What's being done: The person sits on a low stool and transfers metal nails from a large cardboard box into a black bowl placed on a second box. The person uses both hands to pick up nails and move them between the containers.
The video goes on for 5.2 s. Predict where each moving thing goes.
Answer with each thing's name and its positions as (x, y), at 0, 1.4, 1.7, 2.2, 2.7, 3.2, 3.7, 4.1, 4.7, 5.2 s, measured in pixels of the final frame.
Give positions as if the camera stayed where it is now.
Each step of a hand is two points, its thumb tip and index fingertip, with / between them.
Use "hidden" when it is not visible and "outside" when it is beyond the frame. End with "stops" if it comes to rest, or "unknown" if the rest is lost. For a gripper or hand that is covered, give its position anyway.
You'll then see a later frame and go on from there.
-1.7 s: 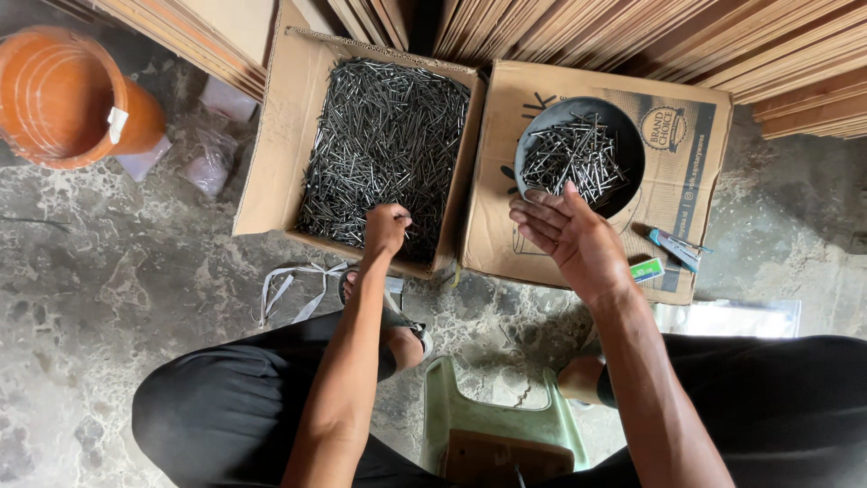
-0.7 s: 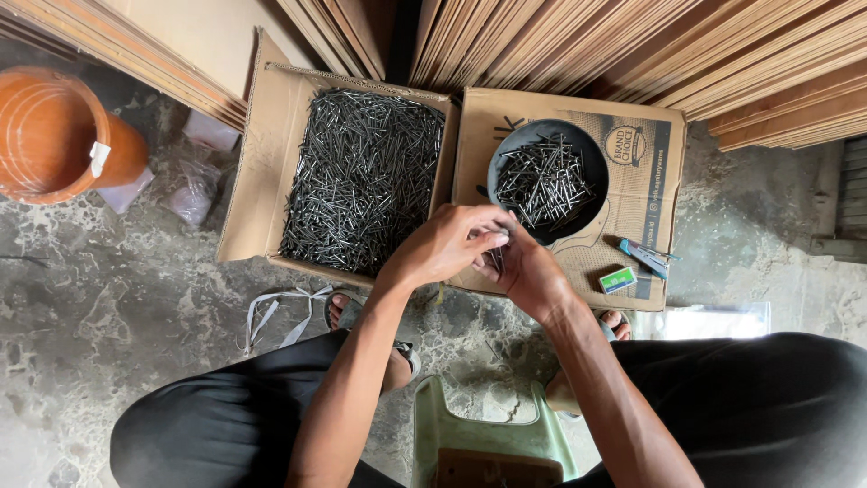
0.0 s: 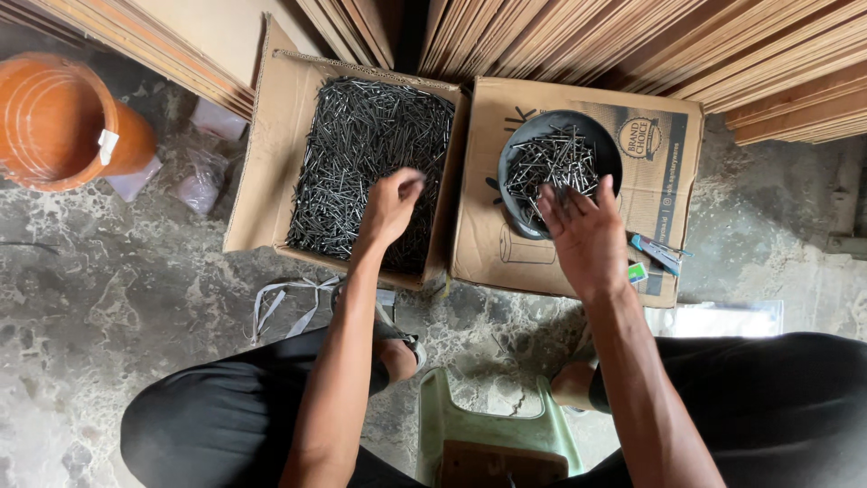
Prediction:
small bunch of metal nails: hidden hidden (414, 220) (403, 222) (389, 221) (488, 217) (502, 209) (494, 203) (499, 202) (546, 201)
left hand: (421, 189)/(427, 181) (415, 228)/(414, 213) (410, 231)/(417, 225) (407, 225)/(409, 222) (393, 222)/(392, 221) (489, 225)/(492, 221) (494, 206)/(497, 207) (488, 191)/(490, 192) (495, 204)/(495, 203) (458, 185)/(458, 185)
right hand: (615, 178)/(565, 189) (573, 187)/(538, 183) (571, 188)/(534, 183) (552, 191)/(515, 189) (543, 199)/(510, 201) (488, 221)/(491, 200) (509, 216)/(510, 213) (540, 199)/(538, 196) (505, 222)/(503, 211) (556, 196)/(550, 190)

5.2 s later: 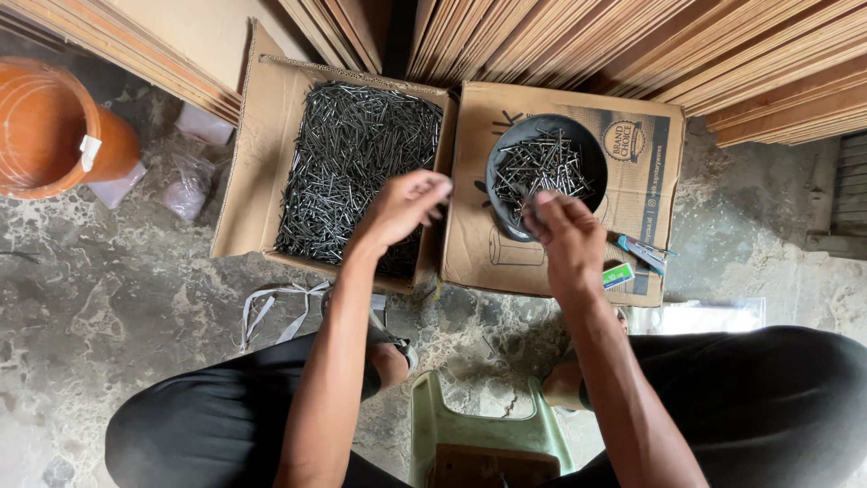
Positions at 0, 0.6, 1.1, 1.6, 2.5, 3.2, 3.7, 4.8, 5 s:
small bunch of metal nails: hidden hidden (388, 244) (380, 228) (472, 218) (475, 217) (499, 221) hidden hidden
left hand: (447, 188)/(447, 188) (396, 263)/(402, 235) (396, 263)/(397, 249) (386, 234)/(388, 233) (469, 222)/(472, 219) (463, 196)/(466, 196) (501, 222)/(502, 222) (392, 262)/(392, 242) (390, 261)/(390, 246)
right hand: (544, 198)/(538, 192) (519, 205)/(504, 202) (512, 208)/(497, 204) (502, 217)/(489, 211) (473, 237)/(473, 226) (487, 232)/(483, 224) (523, 195)/(490, 213) (540, 182)/(506, 186) (528, 192)/(494, 196)

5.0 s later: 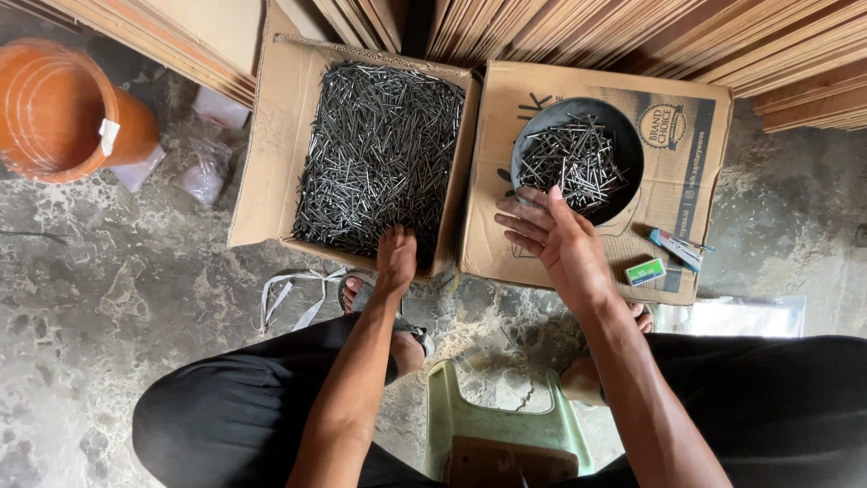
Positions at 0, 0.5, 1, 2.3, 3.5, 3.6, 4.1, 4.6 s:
small bunch of metal nails: hidden hidden (402, 236) (542, 199) (552, 198) (556, 207) (577, 172) hidden
left hand: (408, 252)/(407, 236) (407, 258)/(412, 247) (410, 256)/(408, 254) (541, 214)/(545, 183) (542, 204)/(544, 191) (555, 209)/(558, 202) (449, 163)/(446, 151) (423, 254)/(434, 219)
right hand: (559, 189)/(521, 191) (552, 191)/(512, 194) (554, 191)/(514, 197) (571, 193)/(514, 182) (594, 174)/(539, 179) (580, 185)/(525, 187) (639, 170)/(574, 173) (492, 247)/(479, 234)

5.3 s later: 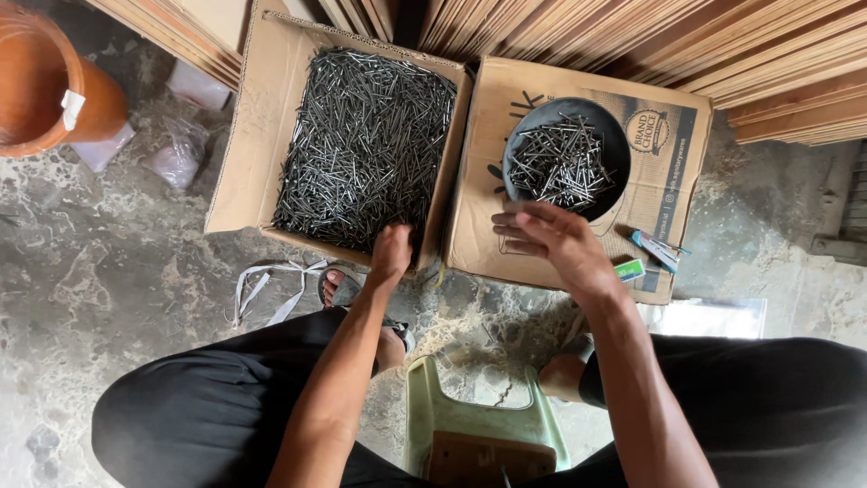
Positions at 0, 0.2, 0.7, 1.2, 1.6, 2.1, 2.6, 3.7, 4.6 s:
small bunch of metal nails: (401, 228) (401, 225) (391, 216) (446, 205) (525, 240) (571, 186) hidden hidden hidden
left hand: (410, 254)/(413, 240) (407, 234)/(410, 232) (392, 218)/(392, 210) (441, 208)/(438, 190) (517, 254)/(535, 245) (425, 171)/(433, 158) (402, 223)/(394, 210) (405, 240)/(399, 209) (385, 191)/(390, 193)
right hand: (517, 215)/(503, 203) (528, 213)/(516, 201) (573, 205)/(558, 194) (482, 248)/(459, 252) (536, 217)/(516, 220) (617, 175)/(572, 179) (550, 192)/(525, 186) (512, 209)/(495, 203) (499, 224)/(482, 217)

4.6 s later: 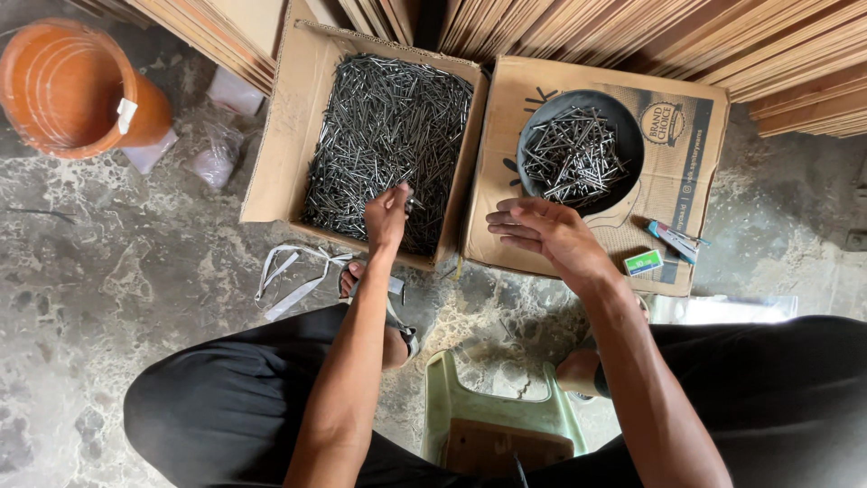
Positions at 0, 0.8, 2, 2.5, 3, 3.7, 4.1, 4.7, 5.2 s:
small bunch of metal nails: (405, 199) (513, 207) (567, 166) hidden hidden hidden hidden hidden hidden
small bunch of metal nails: hidden hidden hidden hidden hidden (410, 225) (407, 213) (401, 215) (442, 227)
left hand: (405, 186)/(410, 188) (497, 223)/(534, 171) (420, 194)/(418, 183) (420, 244)/(421, 215) (421, 244)/(425, 223) (418, 248)/(423, 245) (407, 212)/(410, 208) (395, 210)/(399, 205) (437, 225)/(440, 216)
right hand: (513, 209)/(497, 205) (544, 180)/(501, 188) (639, 158)/(568, 167) (614, 154)/(557, 155) (609, 154)/(553, 158) (628, 150)/(567, 155) (616, 159)/(554, 167) (524, 206)/(492, 223) (494, 229)/(478, 235)

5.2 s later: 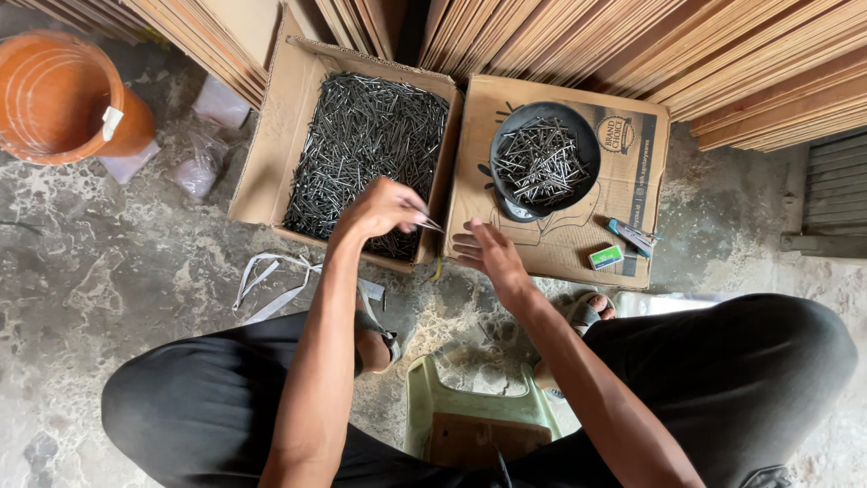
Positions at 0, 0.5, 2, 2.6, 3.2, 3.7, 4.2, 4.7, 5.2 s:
small bunch of metal nails: (427, 221) (458, 236) hidden hidden hidden hidden hidden hidden hidden
small bunch of metal nails: hidden hidden hidden (395, 223) (447, 151) (517, 194) (527, 197) (552, 169) hidden
left hand: (422, 219)/(425, 212) (450, 228)/(459, 225) (406, 256)/(414, 232) (401, 223)/(404, 222) (454, 165)/(447, 140) (510, 200)/(519, 191) (525, 191)/(546, 189) (412, 157)/(429, 140) (396, 231)/(396, 213)
right hand: (475, 218)/(461, 228) (464, 233)/(452, 236) (522, 178)/(500, 177) (525, 180)/(503, 176) (479, 192)/(445, 212) (538, 179)/(500, 187) (540, 178)/(516, 177) (600, 158)/(549, 169) (483, 202)/(469, 202)

